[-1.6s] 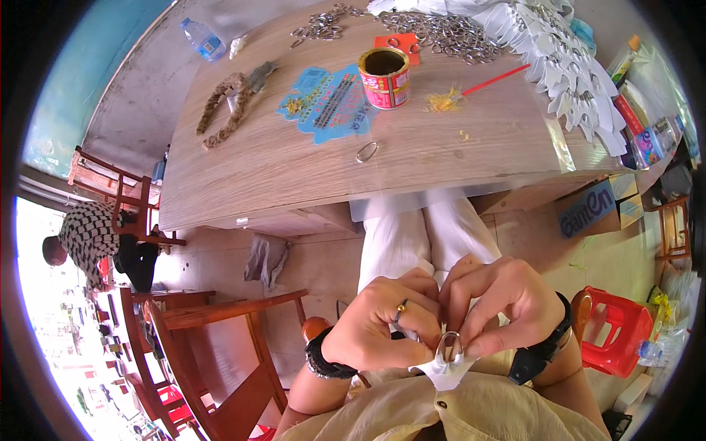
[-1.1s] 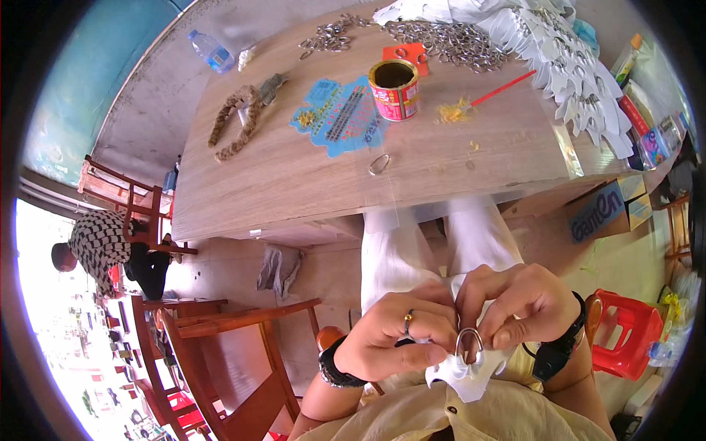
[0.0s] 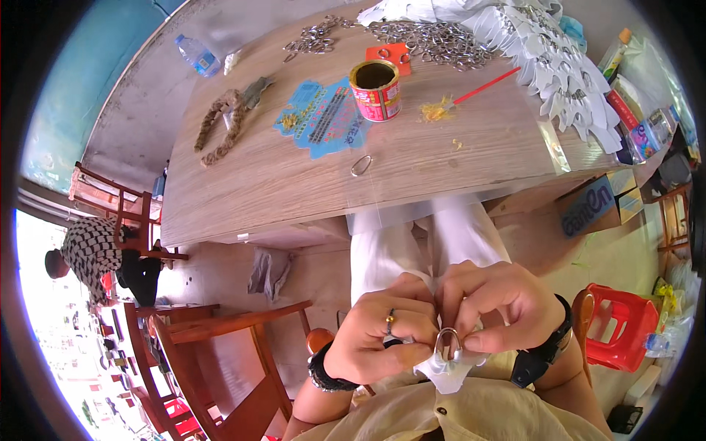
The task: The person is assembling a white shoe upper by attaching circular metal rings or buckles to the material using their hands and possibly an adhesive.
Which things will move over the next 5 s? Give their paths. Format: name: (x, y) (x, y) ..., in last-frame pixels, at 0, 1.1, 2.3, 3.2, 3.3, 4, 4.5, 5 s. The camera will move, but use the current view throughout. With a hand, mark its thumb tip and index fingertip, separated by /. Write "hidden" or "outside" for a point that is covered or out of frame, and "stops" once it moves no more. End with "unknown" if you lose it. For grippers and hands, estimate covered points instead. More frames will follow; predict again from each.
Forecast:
white shoe upper with rings: (447, 372) (469, 342) (439, 180) (433, 164) (431, 163) (434, 165) (434, 171) (432, 165)
left hand: (425, 368)/(429, 351) (440, 339)/(438, 338) (462, 258)/(468, 238) (433, 188)/(431, 174) (433, 189)/(431, 175) (433, 183)/(427, 170) (433, 175)/(423, 169) (430, 182)/(424, 178)
right hand: (469, 351)/(466, 347) (524, 279)/(468, 274) (498, 155)/(502, 147) (457, 177)/(450, 172) (455, 179)/(450, 172) (450, 173)/(451, 166) (449, 171)/(446, 167) (452, 174)/(453, 168)

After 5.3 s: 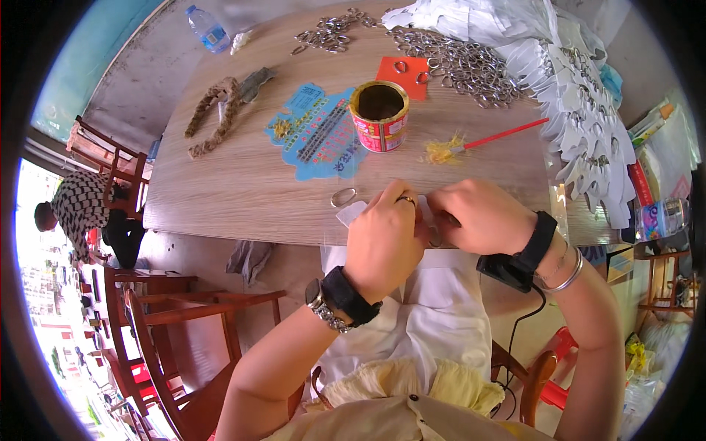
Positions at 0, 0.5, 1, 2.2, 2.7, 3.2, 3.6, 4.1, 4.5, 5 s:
left hand: (416, 227)/(410, 221) (414, 225)/(422, 213) (406, 237)/(422, 221) (404, 249)/(425, 220) (400, 253)/(421, 222) (425, 254)/(428, 222) (433, 253)/(432, 214) (439, 259)/(434, 216) (435, 263)/(430, 217) (432, 265)/(429, 217)
right hand: (446, 223)/(448, 220) (444, 217)/(443, 213) (440, 211)/(441, 203) (452, 263)/(444, 221) (456, 252)/(444, 221) (450, 247)/(442, 226) (447, 250)/(438, 223) (445, 248)/(440, 219) stops

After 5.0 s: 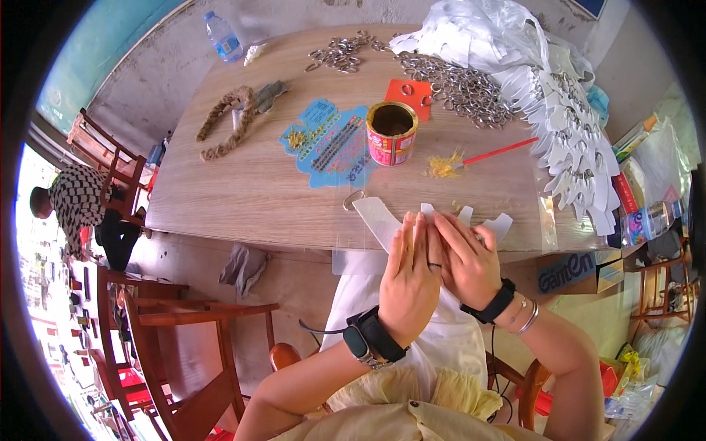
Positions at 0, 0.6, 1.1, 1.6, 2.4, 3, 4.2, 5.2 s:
right hand: (443, 251)/(442, 230) (441, 250)/(437, 227) (444, 251)/(438, 227) (445, 250)/(439, 226) (444, 252)/(438, 229) (444, 252)/(439, 228) (447, 268)/(442, 222) (445, 262)/(442, 233)

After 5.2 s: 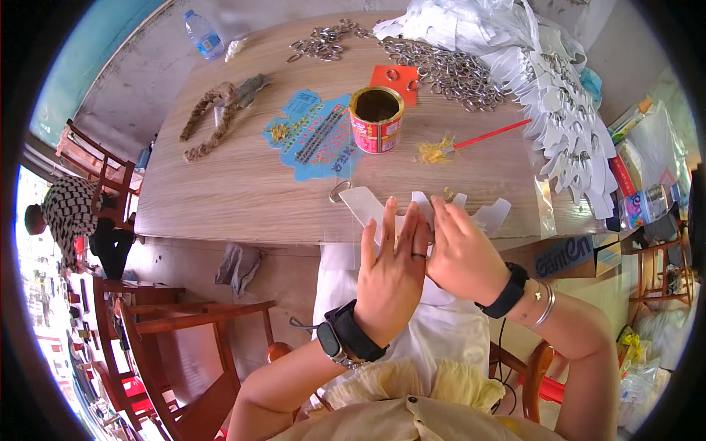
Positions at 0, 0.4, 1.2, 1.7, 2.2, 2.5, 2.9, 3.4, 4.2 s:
white shoe upper with rings: (421, 209) (425, 210) (422, 217) (380, 298) (399, 307) (395, 311) (399, 313) (415, 315) (420, 305)
left hand: (418, 257)/(419, 217) (416, 262)/(421, 214) (420, 309)/(430, 275) (397, 323)/(396, 313) (414, 345)/(415, 326) (410, 357)/(414, 333) (408, 357)/(409, 330) (414, 359)/(417, 338) (424, 355)/(426, 343)
right hand: (440, 252)/(437, 221) (441, 259)/(445, 222) (457, 235)/(464, 222) (408, 357)/(418, 319) (398, 385)/(402, 355) (401, 390)/(412, 368) (394, 383)/(397, 363) (392, 403)/(406, 376) (397, 377)/(408, 360)

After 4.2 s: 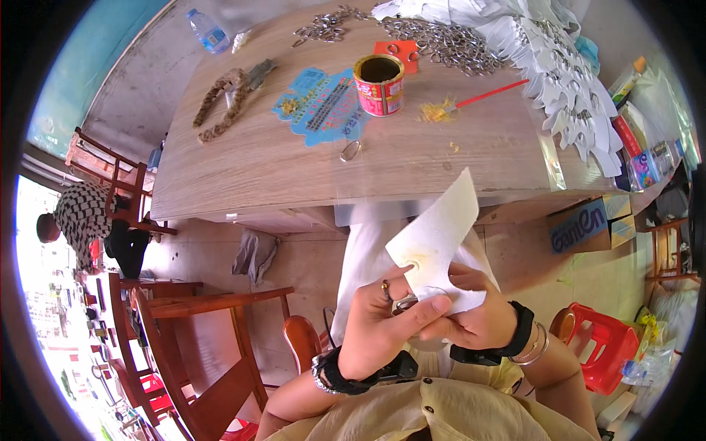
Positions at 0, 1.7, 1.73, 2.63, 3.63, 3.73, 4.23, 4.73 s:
white shoe upper with rings: (432, 254) (278, 238) (276, 238) (289, 247) (334, 259) (336, 260) (343, 264) (340, 265)
oval metal ring: (351, 151) (351, 151) (351, 151) (415, 154) (434, 289) (432, 289) stops
left hand: (440, 305)/(441, 294) (260, 238)/(281, 213) (260, 241)/(281, 216) (301, 243)/(316, 222) (382, 274)/(390, 252) (383, 276)/(389, 254) (388, 282)/(391, 258) (388, 290)/(392, 265)
right hand: (414, 333)/(424, 316) (390, 188)/(390, 186) (380, 180)/(383, 175) (400, 161)/(419, 162) (442, 273)/(445, 264) (440, 272)/(443, 262) (437, 269)/(441, 259) (434, 268)/(441, 258)

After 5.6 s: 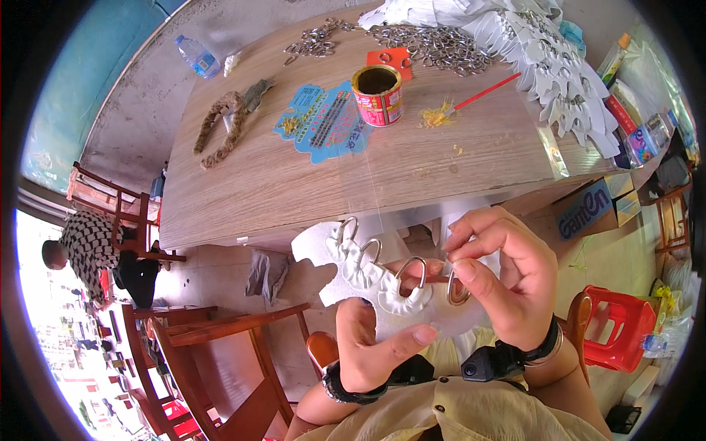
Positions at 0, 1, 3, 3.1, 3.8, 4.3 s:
white shoe upper with rings: (384, 289) (371, 303) (409, 289) (408, 289) (403, 280) (395, 275)
oval metal ring: (459, 287) (445, 301) (482, 324) (482, 324) (467, 302) (457, 282)
left hand: (429, 341)/(412, 264) (444, 329)/(405, 275) (466, 355)/(462, 293) (466, 354)/(461, 293) (454, 312)/(443, 270) (447, 298)/(426, 253)
right hand: (456, 266)/(465, 261) (445, 291)/(453, 283) (483, 328)/(447, 299) (482, 328)/(447, 299) (478, 296)/(464, 246) (478, 276)/(468, 240)

